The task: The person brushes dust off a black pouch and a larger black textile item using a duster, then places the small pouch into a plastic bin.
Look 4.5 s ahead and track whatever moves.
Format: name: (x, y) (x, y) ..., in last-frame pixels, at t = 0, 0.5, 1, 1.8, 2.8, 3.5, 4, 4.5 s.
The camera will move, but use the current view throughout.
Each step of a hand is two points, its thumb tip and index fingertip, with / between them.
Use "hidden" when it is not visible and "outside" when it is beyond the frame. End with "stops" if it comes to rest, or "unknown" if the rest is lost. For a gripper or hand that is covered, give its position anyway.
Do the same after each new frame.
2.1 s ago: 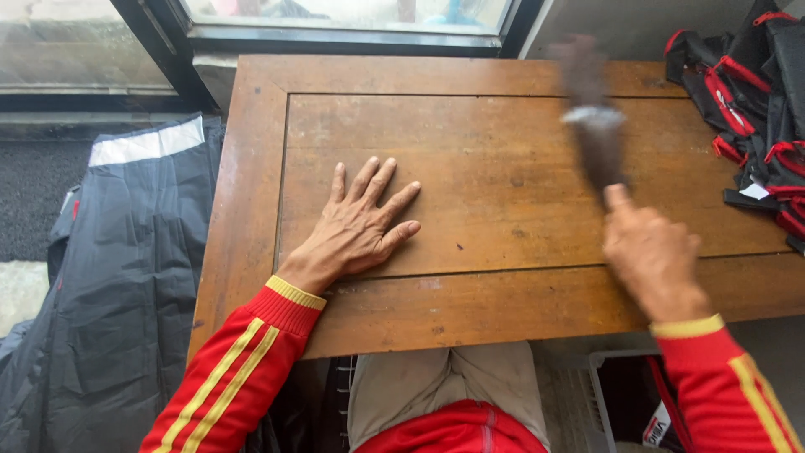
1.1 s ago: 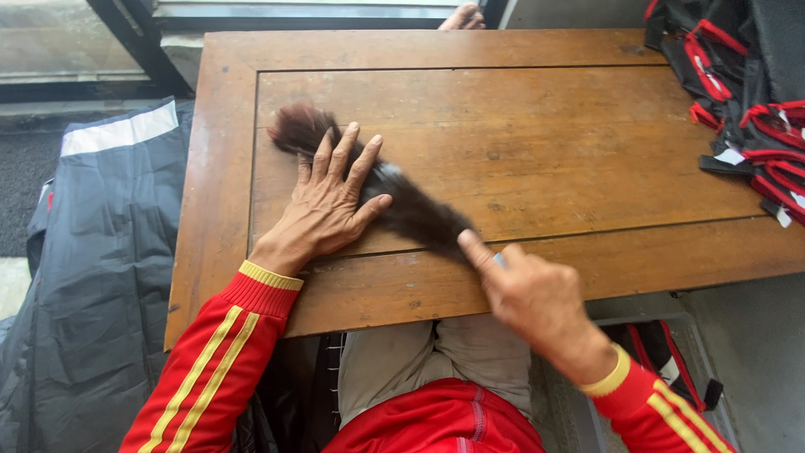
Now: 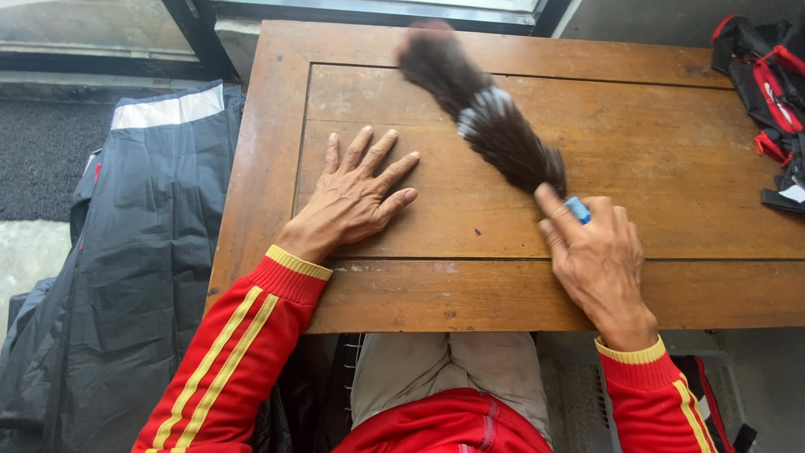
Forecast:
feather duster with blue handle: (503, 138) (487, 169) (487, 169) (487, 169) (294, 310) hidden hidden hidden
black rain pants with reflective stripe: (145, 264) (145, 264) (145, 264) (145, 264) (145, 264) (145, 264) (145, 264) (153, 311)
left hand: (411, 194)/(416, 153) (441, 189)/(420, 103) (447, 194)/(438, 128) (419, 204)/(412, 135) (372, 217)/(370, 158) (188, 295)/(166, 248) (73, 399)/(27, 390) outside
right hand: (550, 227)/(550, 189) (772, 337)/(767, 336) (761, 334)/(693, 280) (761, 331)/(689, 279) (425, 309)/(402, 289) (561, 250)/(543, 235) (216, 447)/(205, 408) (231, 405)/(252, 371)

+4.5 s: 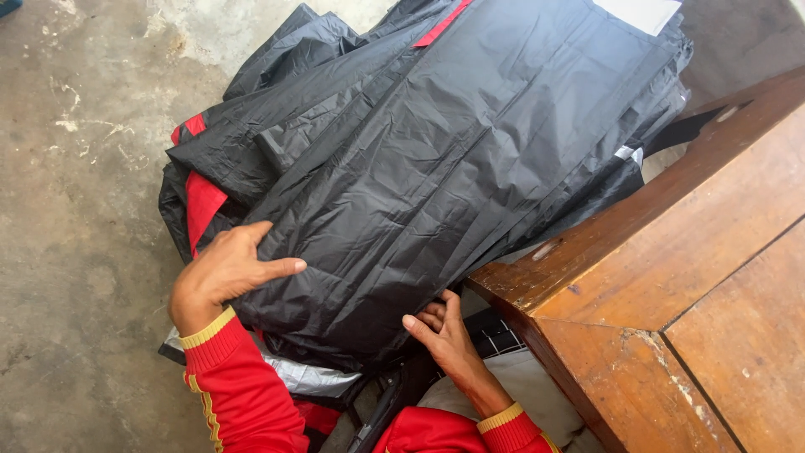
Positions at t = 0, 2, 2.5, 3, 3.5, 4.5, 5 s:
black rain pants with reflective stripe: (440, 189) (736, 402) outside outside outside outside outside
left hand: (304, 264)/(272, 255) (713, 252)/(692, 219) (768, 308)/(777, 258) outside outside outside outside

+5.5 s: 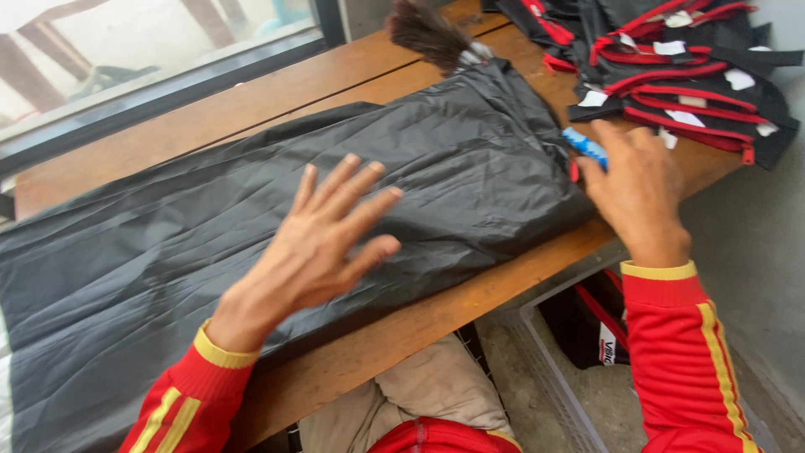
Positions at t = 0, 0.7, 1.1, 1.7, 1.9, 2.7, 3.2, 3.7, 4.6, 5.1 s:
feather duster with blue handle: (475, 58) (437, 162) (323, 258) (423, 197) (354, 262) (341, 239) (243, 312) (243, 230) (136, 231) (106, 241)
left hand: (390, 244)/(395, 190) (348, 232)/(331, 180) (289, 233)/(276, 206) (287, 237)/(271, 188) (285, 236)/(268, 213) (269, 226)/(233, 177) (256, 219)/(216, 169) (344, 268)/(306, 212) (356, 279)/(336, 224) (358, 276)/(334, 225)
right hand: (585, 161)/(595, 125) (540, 274)/(528, 234) (456, 323)/(428, 287) (510, 297)/(506, 252) (482, 321)/(468, 274) (433, 319)/(425, 277) (367, 375)/(348, 334) (397, 300)/(384, 258) (270, 191)/(250, 180) (254, 199)/(230, 187)

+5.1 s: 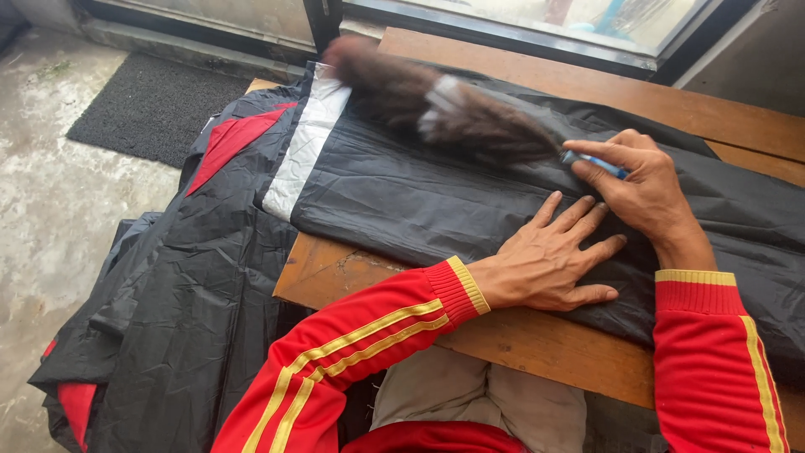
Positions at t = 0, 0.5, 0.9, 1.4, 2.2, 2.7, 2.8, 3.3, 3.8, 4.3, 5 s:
feather duster with blue handle: (478, 122) (563, 136) (508, 103) (406, 165) (525, 236) (786, 289) (732, 263) (787, 279) (630, 252) (576, 247) (518, 279)
left hand: (615, 295)/(623, 239) (595, 252)/(576, 196) (615, 284)/(625, 222) (602, 277)/(608, 233) (488, 167)/(494, 144) (507, 149)/(500, 114) (509, 150)/(500, 114) (512, 173)/(488, 114) (563, 271)/(540, 165) (546, 191)/(534, 131) (523, 188)/(516, 140)
right hand: (576, 169)/(567, 146) (665, 173)/(663, 155) (615, 167)/(609, 140) (520, 167)/(506, 148) (560, 370)/(574, 317) (693, 416)/(743, 370) (645, 420)/(694, 368) (789, 423)/outside (673, 398)/(688, 361) (624, 413)/(639, 371) (591, 427)/(594, 387)

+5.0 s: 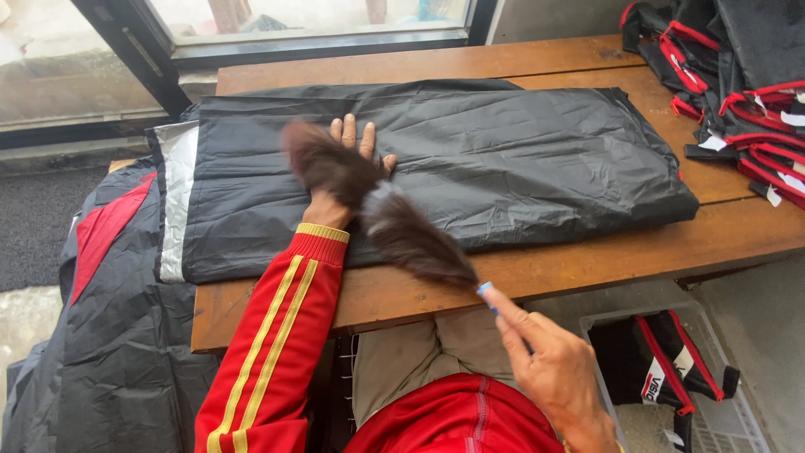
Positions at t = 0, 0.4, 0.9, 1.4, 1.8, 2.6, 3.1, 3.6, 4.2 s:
feather duster with blue handle: (405, 233) (608, 168) (455, 208) (361, 257) (327, 208) (423, 212) (593, 145) (682, 136) (584, 123)
left hand: (390, 161)/(370, 124) (432, 174)/(412, 127) (428, 169)/(399, 140) (441, 183)/(409, 154) (442, 191)/(410, 165) (368, 151)/(350, 117) (512, 182)/(494, 123) (563, 219)/(552, 151) (494, 132)/(473, 106)
right hand: (503, 322)/(491, 290) (644, 291)/(648, 262) (526, 314)/(518, 281) (448, 338)/(431, 304) (430, 323)/(415, 290) (504, 302)/(498, 270) (639, 258)/(641, 229) (697, 235)/(709, 207) (642, 233)/(647, 199)

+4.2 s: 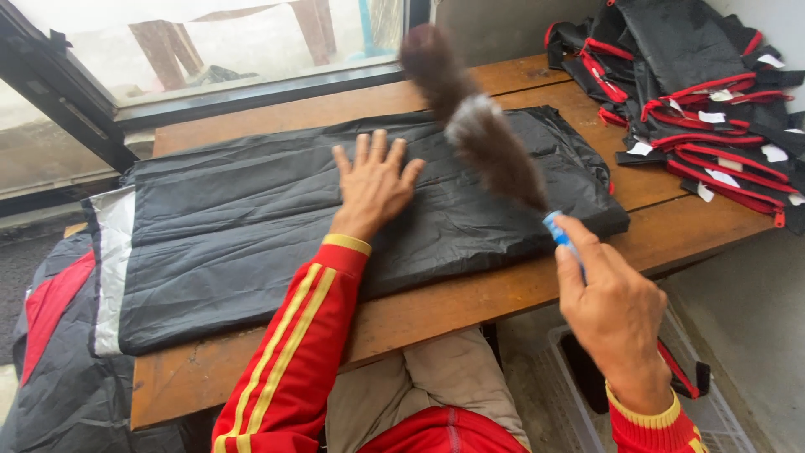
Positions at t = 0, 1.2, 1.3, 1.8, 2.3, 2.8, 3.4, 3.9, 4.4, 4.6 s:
feather duster with blue handle: (496, 151) (428, 216) (473, 186) (468, 89) (390, 97) (387, 104) (469, 76) (502, 84) (391, 157) (448, 162)
black rain pants with reflective stripe: (362, 208) (362, 208) (362, 208) (362, 208) (358, 220) (364, 239) (293, 190) (343, 215) stops
left hand: (423, 165)/(403, 141) (388, 175)/(373, 142) (388, 171)/(373, 149) (352, 176)/(317, 118) (279, 202)/(277, 152) (240, 209)/(241, 195) (176, 238)/(185, 253) (285, 344)/(308, 268) (372, 184)/(361, 157) (377, 183)/(365, 152)
right hand: (565, 250)/(565, 216) (519, 277)/(511, 241) (547, 262)/(545, 228) (548, 163)/(567, 177) (466, 153)/(470, 114) (481, 165)/(492, 134) (547, 181)/(522, 167) (537, 203)/(566, 184) (458, 263)/(452, 221) (506, 247)/(498, 213)

